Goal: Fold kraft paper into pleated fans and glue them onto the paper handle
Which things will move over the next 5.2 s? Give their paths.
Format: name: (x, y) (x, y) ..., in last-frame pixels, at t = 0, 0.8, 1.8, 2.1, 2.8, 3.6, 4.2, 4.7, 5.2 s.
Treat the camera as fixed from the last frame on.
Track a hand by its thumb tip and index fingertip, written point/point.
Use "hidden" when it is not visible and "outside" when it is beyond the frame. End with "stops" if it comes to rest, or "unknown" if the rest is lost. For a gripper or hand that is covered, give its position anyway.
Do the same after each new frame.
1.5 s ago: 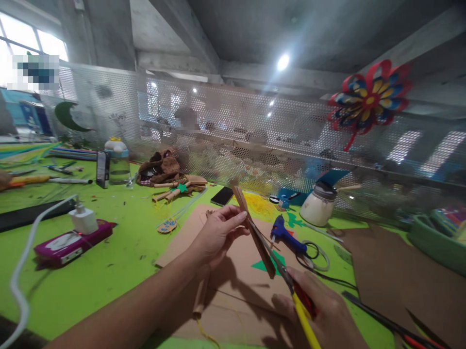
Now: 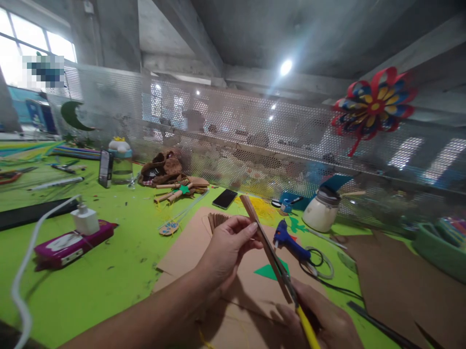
pleated brown kraft paper strip: (265, 247) (264, 252) (266, 256) (270, 255) (270, 255) (271, 256) (274, 260) (275, 260) (276, 263)
left hand: (262, 226)/(257, 229) (254, 217)/(255, 219) (254, 217)/(252, 224) (256, 220)/(256, 227) (256, 222)/(253, 225) (260, 224)/(255, 229) (266, 231)/(261, 235) (267, 234)/(265, 236) (270, 238)/(268, 243)

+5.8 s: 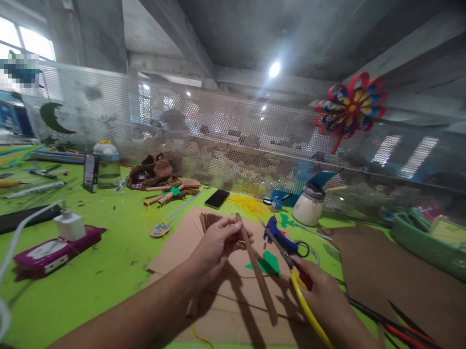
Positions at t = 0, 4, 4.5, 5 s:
pleated brown kraft paper strip: (256, 269) (252, 245) stops
scissors with red and yellow handles: (293, 269) (300, 284) stops
left hand: (243, 224)/(243, 227) (262, 246)/(258, 253) (254, 233)/(255, 243) (267, 253)/(266, 258)

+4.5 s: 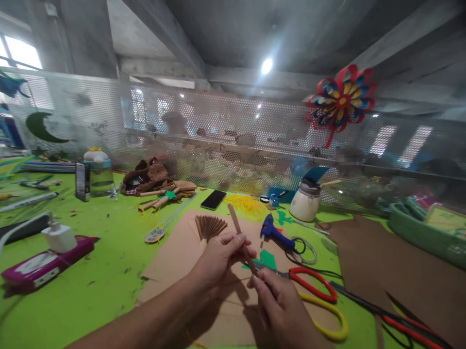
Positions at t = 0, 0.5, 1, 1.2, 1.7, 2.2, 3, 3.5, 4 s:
pleated brown kraft paper strip: (245, 250) (249, 248) (261, 252) (270, 265) (267, 269) (262, 255) (243, 244) (246, 244) (247, 254)
left hand: (247, 234)/(249, 243) (261, 253)/(260, 258) (263, 260)/(267, 275) (269, 273)/(275, 288) (266, 258)/(275, 278) unknown
right hand: (253, 279)/(256, 298) (257, 276)/(251, 269) (278, 246)/(278, 262) (278, 248)/(270, 245) (273, 253)/(270, 260) (273, 249)/(269, 255) (303, 288)/(288, 281) (304, 298)/(285, 263) (291, 287)/(282, 276)

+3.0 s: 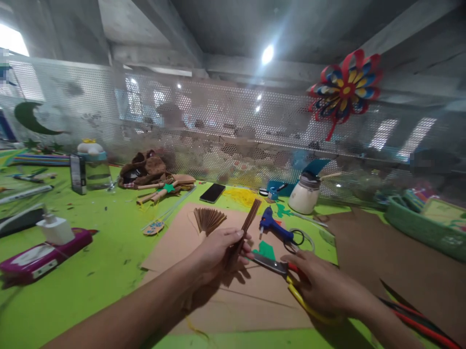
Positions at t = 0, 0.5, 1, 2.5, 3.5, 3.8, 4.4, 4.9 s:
pleated brown kraft paper strip: (242, 236) (245, 236) (246, 245) (260, 272) (254, 273) (255, 273) (258, 263) (255, 261)
scissors with red and yellow handles: (286, 272) (290, 274) (287, 277) (310, 282) stops
left hand: (246, 232)/(249, 240) (247, 233)/(251, 240) (252, 238)/(250, 243) (262, 247)/(257, 258) (251, 237)/(245, 250) unknown
right hand: (299, 277)/(286, 271) (301, 286)/(283, 254) (289, 277)/(280, 266) (262, 268)/(264, 276) (258, 287)/(255, 275) (260, 284)/(261, 275) (262, 273)/(267, 274) (262, 271)/(266, 276)

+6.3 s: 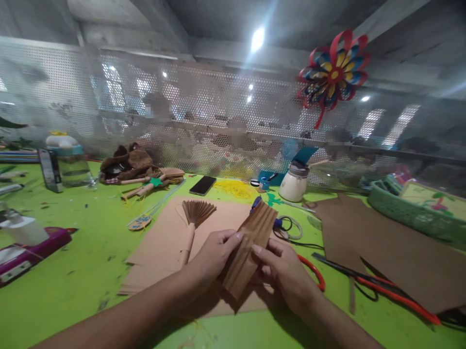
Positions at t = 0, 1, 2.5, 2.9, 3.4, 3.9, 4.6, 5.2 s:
pleated brown kraft paper strip: (248, 248) (252, 250) (234, 231) (228, 221) (219, 214) (217, 207) stops
scissors with red and yellow handles: (294, 267) (294, 267) (276, 264) (275, 265) (295, 259) (253, 254) stops
left hand: (249, 236)/(253, 246) (247, 234)/(257, 245) (231, 222)/(232, 240) (222, 213)/(226, 226) (215, 202)/(223, 208) stops
right hand: (254, 247)/(252, 250) (259, 243)/(256, 251) (279, 261)/(279, 266) (287, 278)/(277, 266) (293, 277)/(279, 253) (249, 269)/(242, 244) (249, 272)/(244, 245) (251, 275)/(245, 248)

